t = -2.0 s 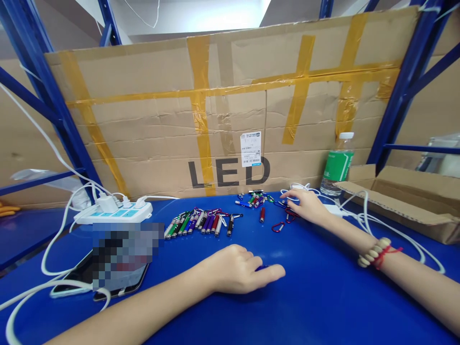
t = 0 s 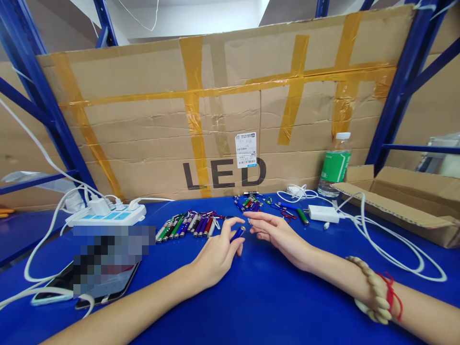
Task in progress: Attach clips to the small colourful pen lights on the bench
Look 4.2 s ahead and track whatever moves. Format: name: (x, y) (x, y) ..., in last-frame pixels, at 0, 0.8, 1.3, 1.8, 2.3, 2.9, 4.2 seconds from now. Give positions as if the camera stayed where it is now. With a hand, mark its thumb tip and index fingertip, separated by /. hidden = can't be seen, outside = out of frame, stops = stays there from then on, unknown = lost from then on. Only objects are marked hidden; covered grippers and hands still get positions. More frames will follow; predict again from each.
blue pen light: (238, 233) (240, 234) (238, 234) (242, 235) (242, 242) (240, 235) (243, 238)
small metal clip: hidden (247, 227) (246, 229) (246, 232) (245, 240) (246, 231) (248, 235)
left hand: (239, 237)/(244, 223) (241, 239)/(244, 235) (239, 237)/(245, 231) (242, 238)/(249, 235) (245, 246)/(245, 250) (240, 239)/(246, 233) (243, 242)/(251, 234)
right hand: (250, 221)/(242, 213) (247, 228)/(242, 221) (247, 232)/(246, 230) (248, 234)/(247, 232) (246, 243)/(244, 242) (247, 230)/(251, 234) (249, 242)/(248, 234)

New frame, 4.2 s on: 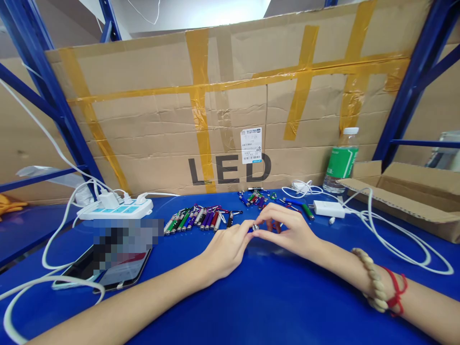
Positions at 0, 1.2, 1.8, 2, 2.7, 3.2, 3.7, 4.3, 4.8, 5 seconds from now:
blue pen light: (250, 230) (250, 230) (249, 229) (249, 229) (249, 228) (249, 229) (249, 229) (244, 223) (247, 228) (249, 233)
small metal clip: (255, 227) (255, 227) (254, 226) (254, 226) (254, 226) (255, 227) (254, 227) (255, 217) (254, 224) (257, 228)
left hand: (250, 234)/(257, 227) (251, 232)/(255, 225) (249, 232)/(255, 225) (250, 232)/(255, 226) (250, 232)/(257, 225) (251, 232)/(257, 224) (251, 232)/(256, 225) (245, 228)/(250, 223) (247, 231)/(251, 226) (250, 237)/(253, 237)
right hand: (256, 234)/(255, 226) (256, 232)/(250, 226) (255, 229)/(251, 224) (254, 229)/(251, 225) (253, 232)/(251, 226) (253, 231)/(251, 226) (253, 231)/(252, 227) (255, 220)/(252, 216) (256, 227)/(253, 222) (257, 234)/(259, 233)

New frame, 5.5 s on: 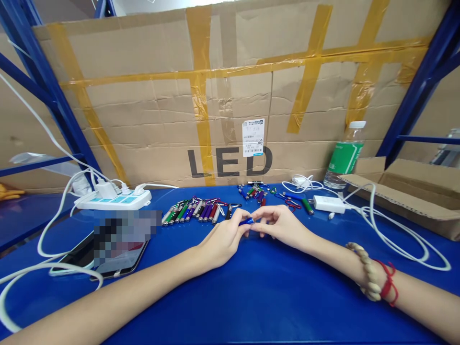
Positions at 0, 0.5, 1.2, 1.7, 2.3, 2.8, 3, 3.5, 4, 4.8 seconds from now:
small metal clip: (253, 220) (249, 214) (252, 215) (253, 217) (257, 227) (258, 231) (256, 228) (254, 222) hidden hidden
left hand: (248, 226)/(252, 221) (244, 221)/(249, 215) (247, 223)/(252, 214) (246, 224)/(253, 219) (250, 232)/(250, 238) (250, 233)/(251, 236) (249, 231)/(249, 233) (250, 229)/(254, 225) (249, 226)/(258, 220) (249, 226)/(258, 217)
right hand: (249, 228)/(249, 223) (251, 215)/(249, 215) (255, 216)/(249, 213) (256, 222)/(253, 221) (259, 230)/(260, 236) (256, 239)/(266, 240) (254, 235)/(264, 236) (251, 228)/(262, 231) (250, 225)/(260, 228) (253, 225)/(259, 228)

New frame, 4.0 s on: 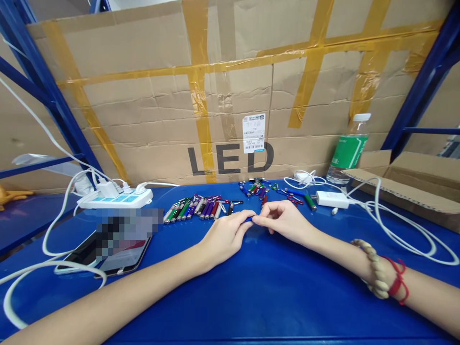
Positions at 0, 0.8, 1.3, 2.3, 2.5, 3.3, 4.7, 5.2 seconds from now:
blue pen light: (249, 219) (249, 220) (249, 221) (250, 226) (249, 228) (248, 222) (250, 229) (250, 229)
left hand: (251, 223)/(260, 217) (251, 223)/(260, 214) (250, 223)/(257, 218) (251, 228)/(256, 227) (250, 230)/(254, 228) (250, 223)/(259, 218) (254, 232)/(254, 233) (253, 232)/(252, 235)
right hand: (252, 222)/(262, 225) (255, 222)/(261, 225) (253, 223)/(257, 226) (259, 226)/(261, 233) (258, 227)/(263, 235) (250, 226)/(261, 229) (261, 232)/(260, 235) (254, 236)/(265, 236)

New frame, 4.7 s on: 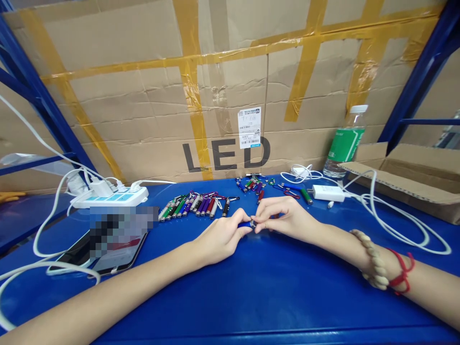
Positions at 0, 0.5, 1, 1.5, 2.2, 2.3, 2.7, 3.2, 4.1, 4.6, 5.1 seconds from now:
blue pen light: (245, 224) (245, 225) (246, 221) (244, 218) (243, 214) (243, 215) (241, 214) (240, 213) (241, 213) (244, 216) (246, 222)
small metal clip: (253, 224) (251, 223) (252, 218) hidden hidden hidden (248, 207) (247, 208) (247, 210) (250, 213) (251, 221)
left hand: (249, 227)/(249, 229) (248, 227)/(247, 231) (248, 223)/(251, 224) (247, 224)/(256, 212) (245, 219)/(251, 211) (245, 219)/(250, 211) (244, 218)/(248, 206) (243, 216)/(247, 200) (243, 217)/(246, 210) (245, 220)/(249, 218) (248, 226)/(251, 223)
right hand: (255, 227)/(255, 230) (248, 231)/(261, 231) (248, 226)/(257, 227) (246, 218)/(258, 222) (245, 211)/(257, 220) (244, 211)/(257, 219) (247, 208)/(248, 213) (249, 208)/(245, 204) (248, 213)/(245, 210) (251, 216)/(249, 216) (252, 222)/(255, 228)

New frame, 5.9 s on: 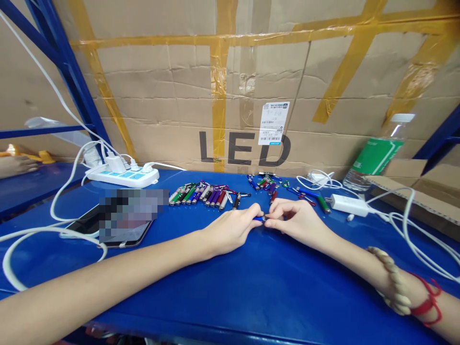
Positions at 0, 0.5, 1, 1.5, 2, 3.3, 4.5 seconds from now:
small metal clip: (264, 218) (263, 216) (262, 214) (262, 211) (262, 210) (262, 207) hidden
left hand: (260, 223)/(260, 222) (260, 219)/(261, 217) (259, 217)/(258, 214) (258, 217)/(259, 212) (259, 215)/(260, 211) (257, 215)/(257, 211) (257, 224)/(258, 223)
right hand: (261, 222)/(274, 228) (262, 215)/(271, 222) (263, 210)/(270, 222) (262, 210)/(268, 223) (263, 208)/(267, 219) (265, 206)/(259, 205) (261, 218)/(263, 220)

